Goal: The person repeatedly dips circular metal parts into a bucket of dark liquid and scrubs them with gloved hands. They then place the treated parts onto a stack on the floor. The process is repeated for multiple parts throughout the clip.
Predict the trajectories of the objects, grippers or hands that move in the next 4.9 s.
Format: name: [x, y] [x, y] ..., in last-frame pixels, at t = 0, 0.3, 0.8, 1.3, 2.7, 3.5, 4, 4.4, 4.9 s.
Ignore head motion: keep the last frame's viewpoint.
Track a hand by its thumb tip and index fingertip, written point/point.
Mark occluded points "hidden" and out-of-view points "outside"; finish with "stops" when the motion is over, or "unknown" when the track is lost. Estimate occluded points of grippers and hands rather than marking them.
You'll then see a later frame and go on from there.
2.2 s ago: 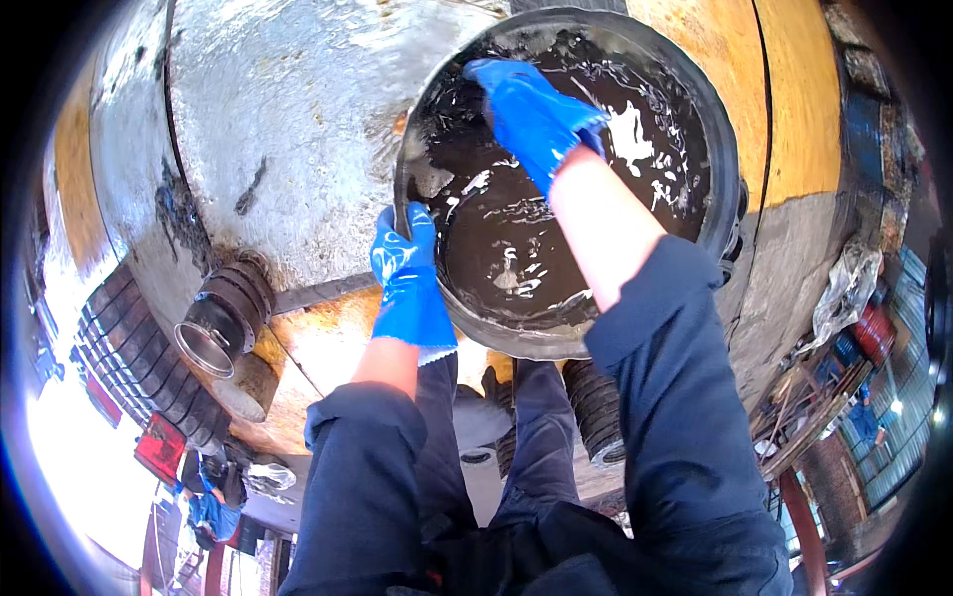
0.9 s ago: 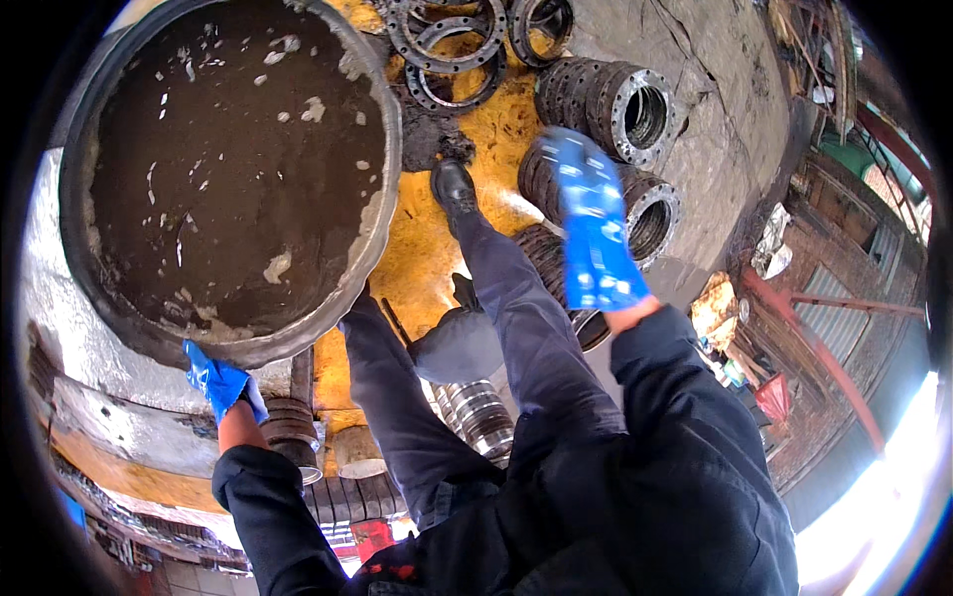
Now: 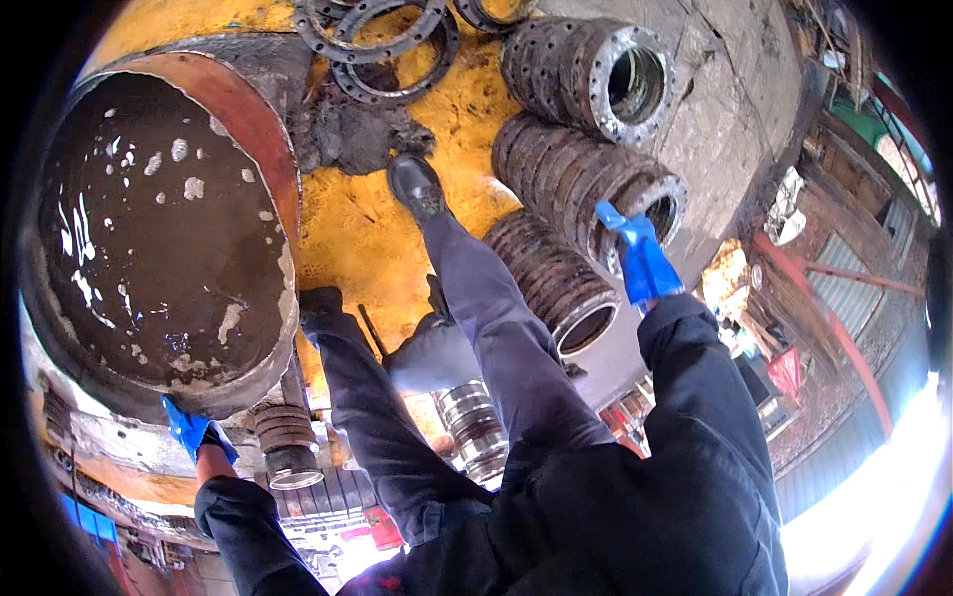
metal flange ring with bolt holes: [649, 221] [667, 238] [378, 429] [60, 384] hidden hidden hidden hidden hidden
metal flange ring with bolt holes: hidden [354, 334] [354, 334] [354, 334] [354, 334] [354, 334] [354, 334] [354, 334] [618, 212]
left hand: [162, 397]/[178, 386] [196, 403]/[174, 403] [173, 388]/[180, 379] [171, 370]/[187, 363] [167, 373]/[178, 368] [173, 370]/[187, 366] [173, 383]/[188, 375] [166, 401]/[180, 385] [163, 402]/[177, 387]
right hand: [611, 207]/[614, 193] [654, 250]/[651, 241] [506, 465]/[495, 427] [93, 289]/[99, 254] [108, 286]/[110, 274] unknown

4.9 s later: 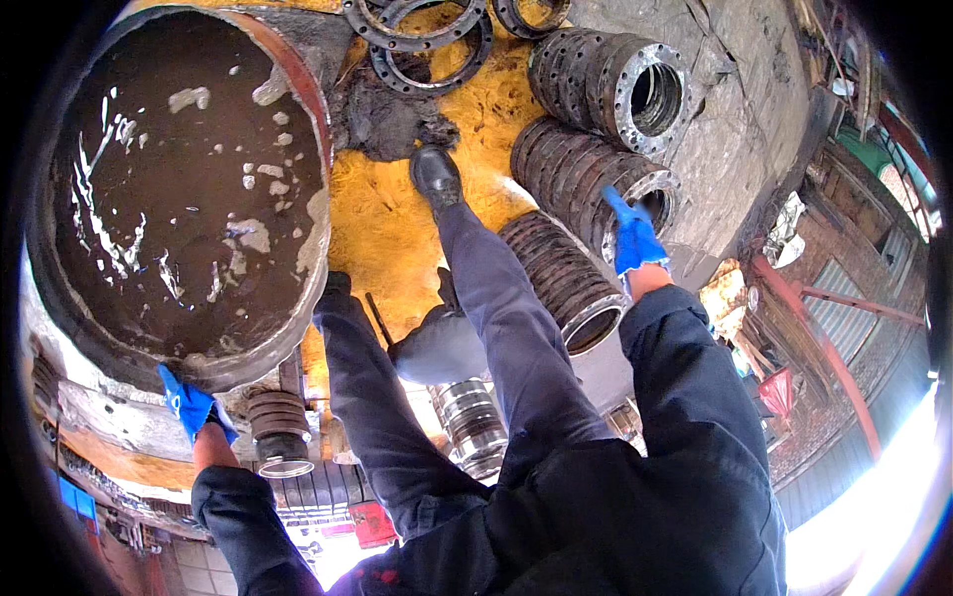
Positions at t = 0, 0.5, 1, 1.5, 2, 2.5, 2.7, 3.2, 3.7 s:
metal flange ring with bolt holes: [640, 218] [642, 211] [679, 265] [115, 334] [52, 362] [64, 306] hidden hidden hidden
left hand: [160, 366]/[176, 353] [156, 374]/[172, 362] [160, 350]/[176, 337] [179, 337]/[197, 332] stops
right hand: [614, 194]/[614, 187] [609, 196]/[612, 179] [664, 278]/[663, 260] [240, 333]/[242, 292] [75, 263]/[88, 247] [98, 250]/[108, 222] [102, 258]/[107, 218] [113, 262]/[119, 238] [70, 333]/[73, 289]

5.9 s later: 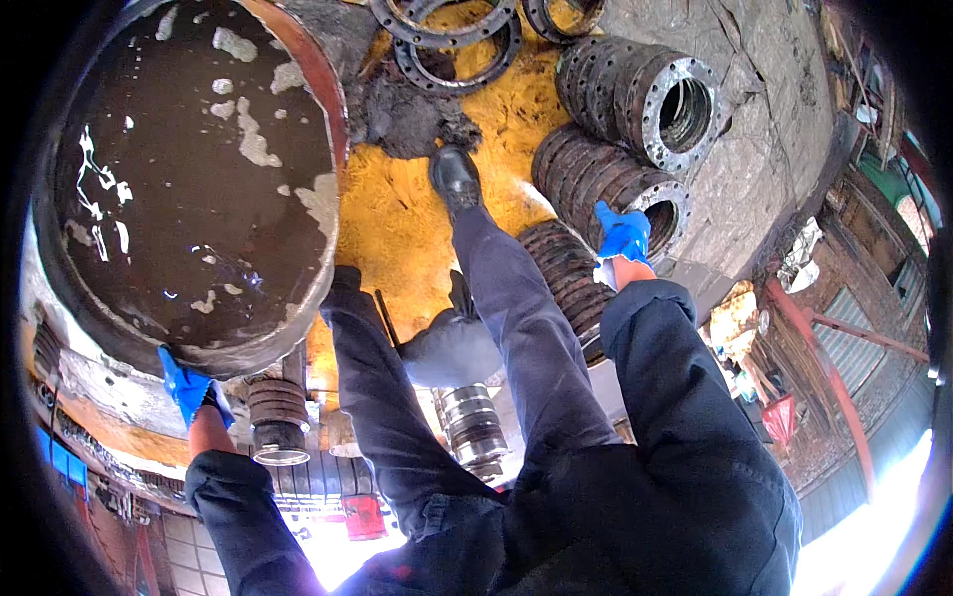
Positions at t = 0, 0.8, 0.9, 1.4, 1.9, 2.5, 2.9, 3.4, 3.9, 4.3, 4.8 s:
metal flange ring with bolt holes: [652, 223] [643, 268] [636, 271] [155, 224] [159, 234] [180, 234] [239, 174] [263, 152] [164, 269] [240, 176] [250, 168]
left hand: [162, 345]/[175, 336] [170, 339]/[179, 327] [171, 338]/[183, 325] [175, 319]/[195, 314] [171, 328]/[190, 324] [176, 326]/[195, 324] [171, 326]/[191, 322] [172, 324]/[192, 322] [180, 312]/[198, 309] [180, 315]/[198, 312] [171, 325]/[190, 320]
right hand: [601, 208]/[625, 219] [661, 275]/[652, 267] [669, 322]/[656, 306] [203, 222]/[222, 185] [155, 204]/[193, 191] [180, 238]/[212, 184] [334, 185]/[292, 138] [350, 156]/[339, 139] [137, 252]/[170, 212] [320, 178]/[279, 134] [326, 204]/[320, 167]

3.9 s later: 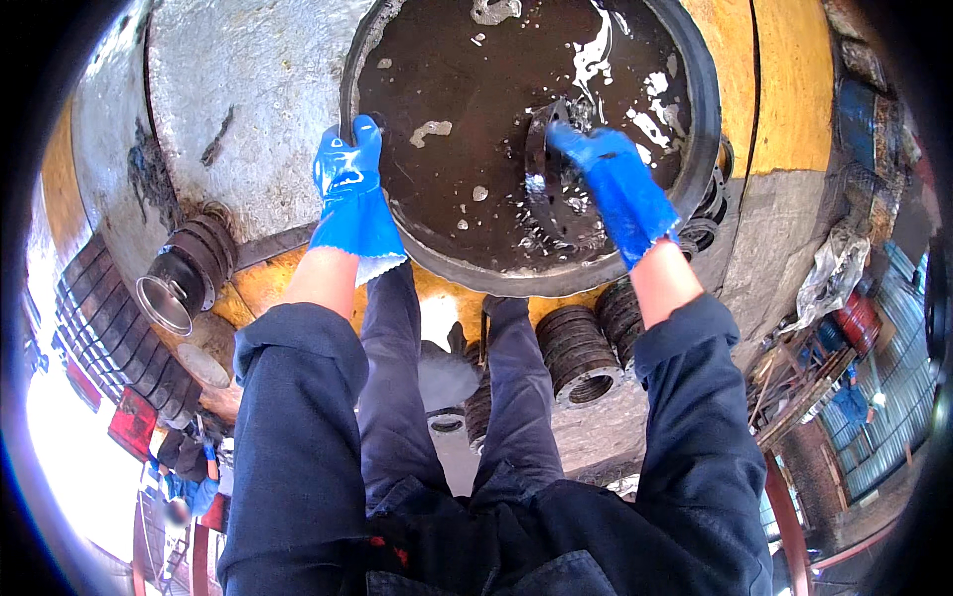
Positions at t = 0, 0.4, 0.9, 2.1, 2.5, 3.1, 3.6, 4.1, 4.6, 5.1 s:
metal flange ring with bolt holes: [554, 171] [546, 171] [544, 172] [520, 102] [528, 68] [516, 24] stops
metal flange ring with bolt holes: hidden hidden hidden hidden hidden hidden hidden [659, 387] [594, 387] [602, 383]
left hand: [365, 120]/[352, 135] [360, 121]/[348, 137] [358, 117]/[350, 134] [368, 122]/[353, 134] [367, 123]/[350, 133] [367, 126]/[350, 137] [343, 122]/[332, 136] [332, 111]/[328, 123] [256, 127]/[267, 95] [244, 83]/[241, 92]
right hand: [564, 138]/[570, 154] [577, 242]/[590, 200] [556, 249]/[564, 227] [509, 190]/[514, 154] [521, 123]/[508, 90] [491, 99]/[481, 76] [627, 41]/[600, 30] [638, 305]/[641, 293] [584, 361]/[579, 365] [592, 357]/[588, 355]

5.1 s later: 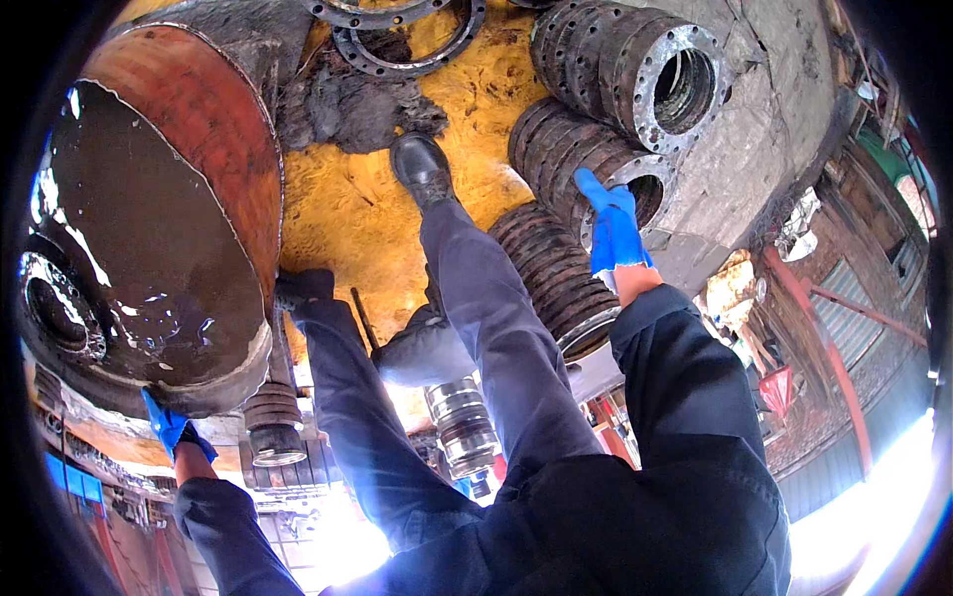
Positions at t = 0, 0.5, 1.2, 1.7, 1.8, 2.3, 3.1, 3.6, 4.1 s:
metal flange ring with bolt holes: [633, 201] [635, 204] [673, 253] [312, 490] [159, 506] [95, 280] [157, 266] [206, 183] [122, 370]
left hand: [142, 393]/[152, 380] [142, 395]/[153, 381] [165, 393]/[158, 373] [157, 360]/[172, 349] [159, 352]/[178, 341] [158, 352]/[176, 343] stops
right hand: [584, 175]/[590, 165] [583, 179]/[598, 169] [663, 279]/[660, 265] [408, 586]/[397, 539] [275, 575]/[262, 521] [152, 239]/[166, 208] [250, 240]/[202, 171] [289, 142]/[301, 125] [130, 314]/[159, 266]

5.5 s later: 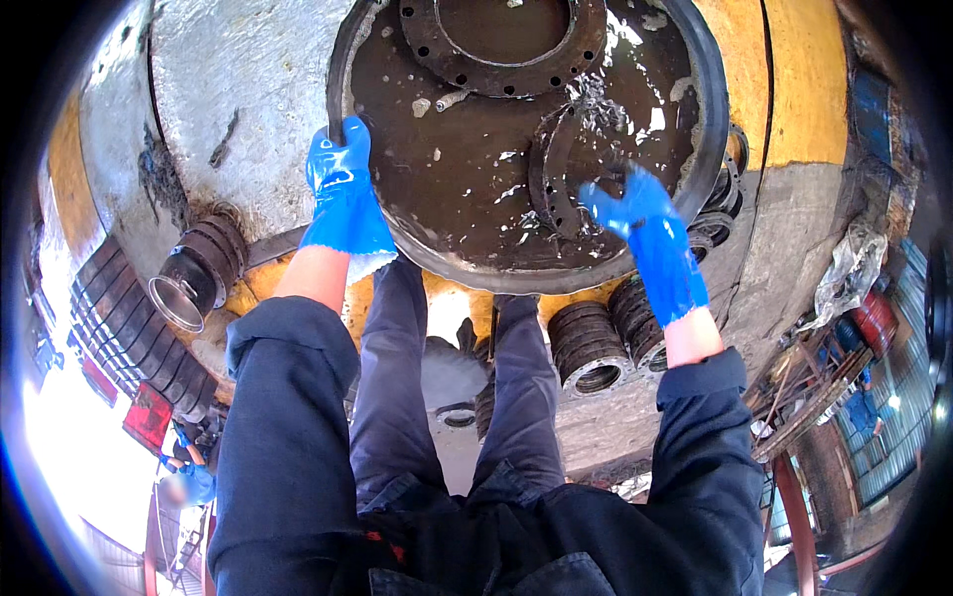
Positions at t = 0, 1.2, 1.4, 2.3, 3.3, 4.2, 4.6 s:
metal flange ring with bolt holes: [563, 171] [612, 166] [553, 136] [514, 19] [499, 5] stops
left hand: [352, 119]/[344, 135] [358, 120]/[350, 133] [358, 119]/[350, 132] [356, 125]/[349, 137] [329, 114]/[327, 123] [263, 92]/[262, 103] [248, 87]/[244, 92]
right hand: [583, 190]/[603, 171] [616, 248]/[614, 232] [590, 237]/[604, 197] [558, 72]/[546, 53] [643, 289]/[647, 277] [582, 349]/[587, 347] [577, 350]/[584, 347]

